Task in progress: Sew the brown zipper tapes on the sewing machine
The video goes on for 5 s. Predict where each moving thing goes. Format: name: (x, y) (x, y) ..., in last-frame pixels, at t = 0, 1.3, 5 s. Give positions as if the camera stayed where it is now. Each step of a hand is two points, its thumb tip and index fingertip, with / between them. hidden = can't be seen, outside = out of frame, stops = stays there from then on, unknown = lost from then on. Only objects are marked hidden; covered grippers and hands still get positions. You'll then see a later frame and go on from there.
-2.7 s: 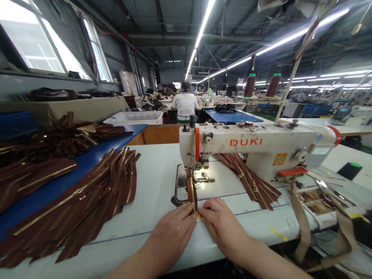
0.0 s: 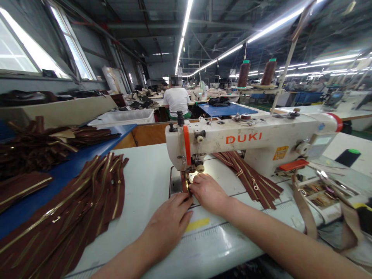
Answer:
brown zipper tape with gold teeth: (185, 184) (185, 183) (155, 226)
left hand: (189, 210)/(195, 201) (184, 198)/(188, 191) (134, 249)/(149, 230)
right hand: (191, 191)/(192, 194) (193, 194)/(192, 195) (173, 198)/(179, 203)

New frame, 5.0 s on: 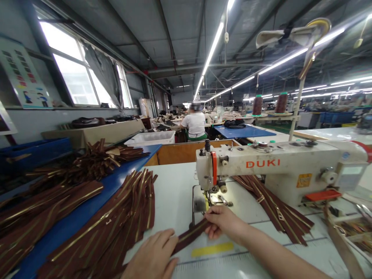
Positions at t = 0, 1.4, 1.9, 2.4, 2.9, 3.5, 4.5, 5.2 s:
brown zipper tape with gold teeth: (185, 239) (163, 245) (165, 244) (165, 245) (215, 263) (215, 265) (218, 256) (218, 257)
left hand: (169, 257)/(180, 242) (200, 222)/(208, 224) (197, 225)/(209, 223) (198, 228)/(210, 224) (208, 228)/(218, 232) (204, 234)/(215, 228) (209, 219)/(217, 212) (211, 218)/(218, 213)
right hand: (200, 214)/(205, 221) (212, 213)/(210, 217) (213, 213)/(212, 217) (213, 212)/(212, 217) (212, 213)/(213, 216) (212, 210)/(211, 213) (217, 220)/(216, 223) (218, 223)/(218, 224)

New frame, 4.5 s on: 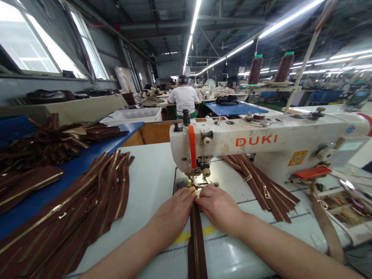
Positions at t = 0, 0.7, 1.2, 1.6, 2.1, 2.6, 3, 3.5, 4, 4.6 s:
brown zipper tape with gold teeth: (196, 242) (196, 242) (196, 242) (195, 239) (195, 239) (195, 237) (195, 236) (194, 236) (194, 234) (198, 242)
left hand: (189, 204)/(198, 195) (191, 203)/(200, 197) (193, 202)/(199, 197) (192, 200)/(199, 195) (189, 201)/(197, 195) (191, 198)/(198, 198) (192, 197)/(197, 199) (190, 196)/(196, 197) (190, 198)/(197, 197) (190, 230)/(199, 215)
right hand: (197, 205)/(197, 208) (199, 207)/(199, 207) (198, 206)/(198, 206) (197, 203)/(197, 202) (197, 203)/(196, 201) (198, 203)/(197, 203) (198, 204)/(197, 204) (197, 204)/(198, 204) (197, 203)/(198, 204) (202, 215)/(200, 219)

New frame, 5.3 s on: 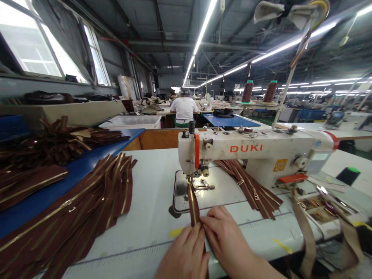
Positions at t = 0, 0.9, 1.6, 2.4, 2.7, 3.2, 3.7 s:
brown zipper tape with gold teeth: (197, 229) (198, 231) (199, 240) (199, 239) (199, 238) (196, 231) (193, 218)
left hand: (205, 251)/(208, 234) (200, 251)/(210, 242) (192, 225)/(203, 221) (193, 225)/(202, 222) (193, 226)/(203, 221) (190, 217)/(199, 213) (191, 202)/(196, 196)
right hand: (206, 225)/(199, 230) (202, 235)/(199, 232) (210, 228)/(202, 229) (207, 234)/(203, 232) (207, 233)/(203, 232) (204, 221)/(202, 223) (199, 202)/(199, 204)

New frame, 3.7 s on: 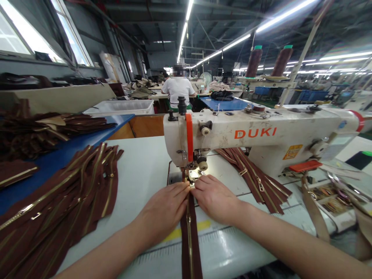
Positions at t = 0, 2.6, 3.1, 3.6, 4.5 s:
brown zipper tape with gold teeth: (189, 217) (229, 155) hidden hidden hidden
right hand: (196, 197)/(195, 199) (214, 169)/(220, 153) stops

